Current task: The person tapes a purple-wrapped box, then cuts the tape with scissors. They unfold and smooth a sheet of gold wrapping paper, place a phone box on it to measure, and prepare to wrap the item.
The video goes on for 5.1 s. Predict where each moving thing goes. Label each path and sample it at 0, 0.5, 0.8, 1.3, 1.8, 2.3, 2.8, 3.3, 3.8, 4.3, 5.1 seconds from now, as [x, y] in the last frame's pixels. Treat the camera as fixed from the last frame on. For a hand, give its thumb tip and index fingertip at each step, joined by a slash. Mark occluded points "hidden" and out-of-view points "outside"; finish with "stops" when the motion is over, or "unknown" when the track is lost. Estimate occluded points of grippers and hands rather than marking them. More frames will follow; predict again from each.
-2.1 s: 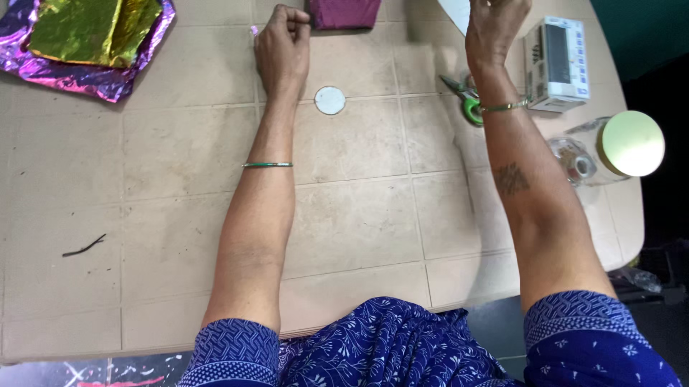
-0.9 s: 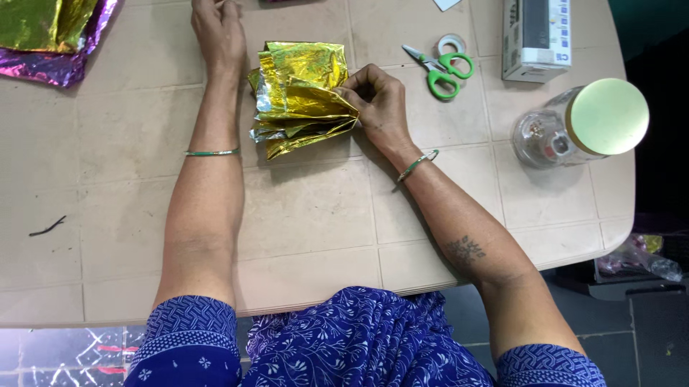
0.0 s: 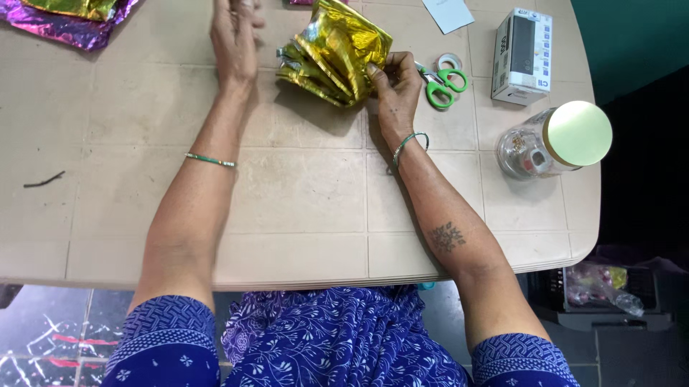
crinkled gold foil wrapping sheet: [336, 52] [341, 53] [324, 47] [356, 52] [358, 50] [346, 51] [349, 37] [332, 47] [335, 58] [344, 71] [387, 68]
left hand: [242, 4]/outside [297, 59]/[277, 19] [285, 44]/[255, 13] [326, 59]/[306, 34] [287, 37]/[291, 24] [321, 64]/[317, 43] [316, 56]/[309, 29] [314, 51]/[299, 16] [290, 51]/[276, 18] [283, 44]/[293, 13] [288, 37]/[276, 28]
right hand: [370, 66]/[381, 65] [395, 57]/[396, 60] [384, 58]/[403, 46] [398, 64]/[397, 62] [403, 71]/[407, 58] [346, 96]/[356, 38] [363, 84]/[357, 58] [361, 77]/[355, 62] [400, 49]/[391, 59] [411, 58]/[397, 50] [415, 59]/[409, 49]

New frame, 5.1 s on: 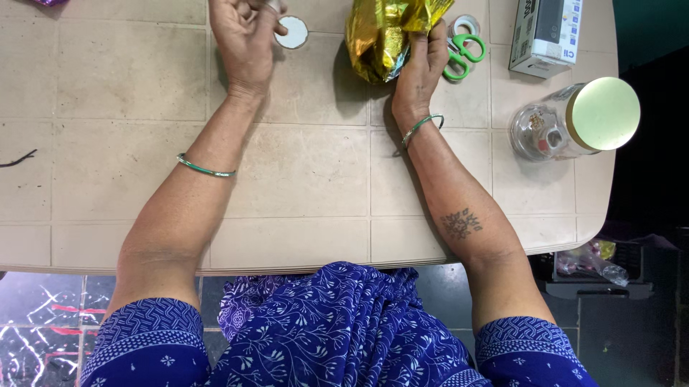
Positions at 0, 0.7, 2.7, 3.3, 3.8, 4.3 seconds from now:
crinkled gold foil wrapping sheet: [388, 37] [321, 62] [342, 44] [336, 32] [339, 41] [322, 30]
left hand: outside outside/[288, 3] [249, 7]/[255, 8] [270, 7]/[261, 12] [291, 6]/outside outside
right hand: [419, 27]/[412, 15] [398, 35]/outside [439, 17]/[436, 7] [426, 22]/outside [403, 46]/[425, 15] [403, 52]/[439, 17]

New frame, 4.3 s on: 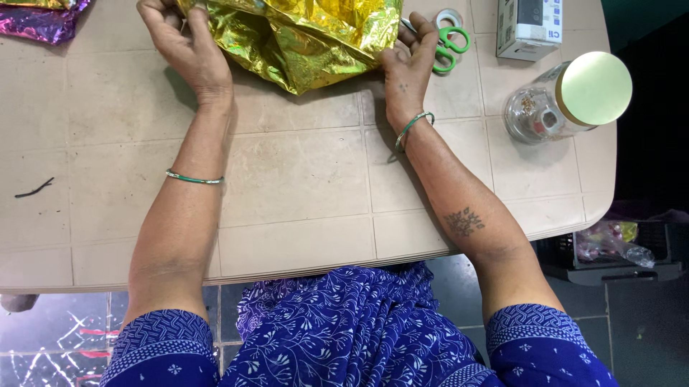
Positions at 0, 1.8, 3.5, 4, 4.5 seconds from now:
crinkled gold foil wrapping sheet: [301, 39] [289, 47] [231, 70] [204, 76] [204, 76]
left hand: [192, 7]/outside outside/[194, 24] unknown
right hand: [384, 51]/[416, 13] [405, 27]/[397, 34] [364, 47]/[360, 29] [360, 56]/[362, 40] [366, 43]/[370, 35]

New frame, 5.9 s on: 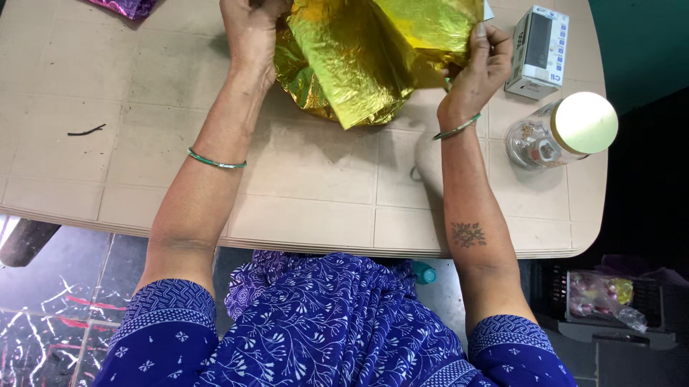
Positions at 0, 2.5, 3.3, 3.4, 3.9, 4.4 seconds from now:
folded yellow-gold foil sheet: [377, 52] [405, 24] stops
purple and teal foil sheet bundle: [127, 8] hidden [254, 28] [260, 28] [116, 41] [242, 80]
right hand: [483, 29]/[478, 33] [479, 37]/[528, 9] [313, 64]/[332, 25] [313, 70]/[329, 35] [309, 73]/[308, 35] [347, 68]/[345, 65]

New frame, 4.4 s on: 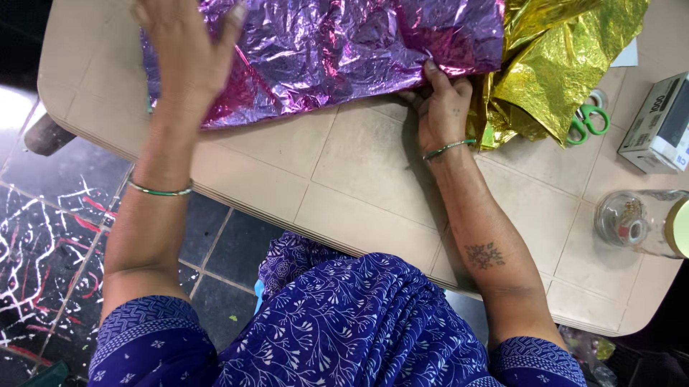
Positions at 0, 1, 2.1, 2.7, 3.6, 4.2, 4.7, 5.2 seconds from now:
crinkled gold foil wrapping sheet: [497, 108] [497, 108] [497, 108] [497, 108] [497, 108] [497, 108] [497, 108] [457, 52]
folded yellow-gold foil sheet: [565, 62] [565, 62] [571, 68] [552, 70] [568, 92] [451, 73] [504, 78] [606, 80]
purple and teal foil sheet bundle: [328, 54] [357, 77] [268, 34] [245, 32] stops
left hand: [241, 17]/outside [241, 115]/[253, 120] [196, 4]/outside [442, 34]/outside [489, 48]/[472, 1] outside outside [431, 25]/outside
right hand: [430, 64]/[427, 61] [434, 77]/[434, 58] [547, 93]/[591, 79] [546, 103]/[587, 90] [441, 133]/[436, 113] [612, 95]/[622, 85] [568, 85]/[574, 78] [624, 90]/[638, 82]

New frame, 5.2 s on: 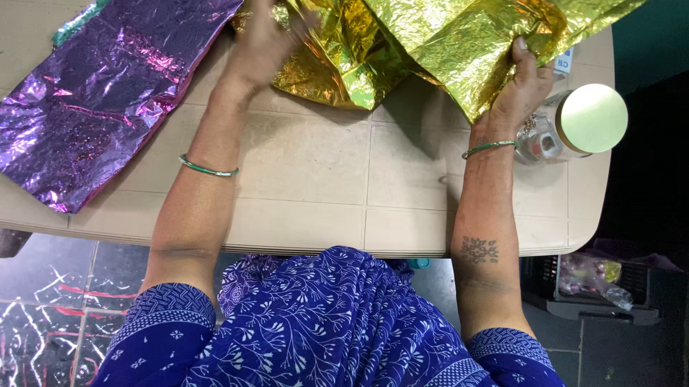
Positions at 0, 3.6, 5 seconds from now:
crinkled gold foil wrapping sheet: [334, 56] outside [357, 74]
folded yellow-gold foil sheet: [490, 43] [446, 35] hidden
left hand: [317, 32]/outside outside [322, 150]/[312, 93]
right hand: [518, 45]/[528, 34] outside [410, 128]/[410, 97]

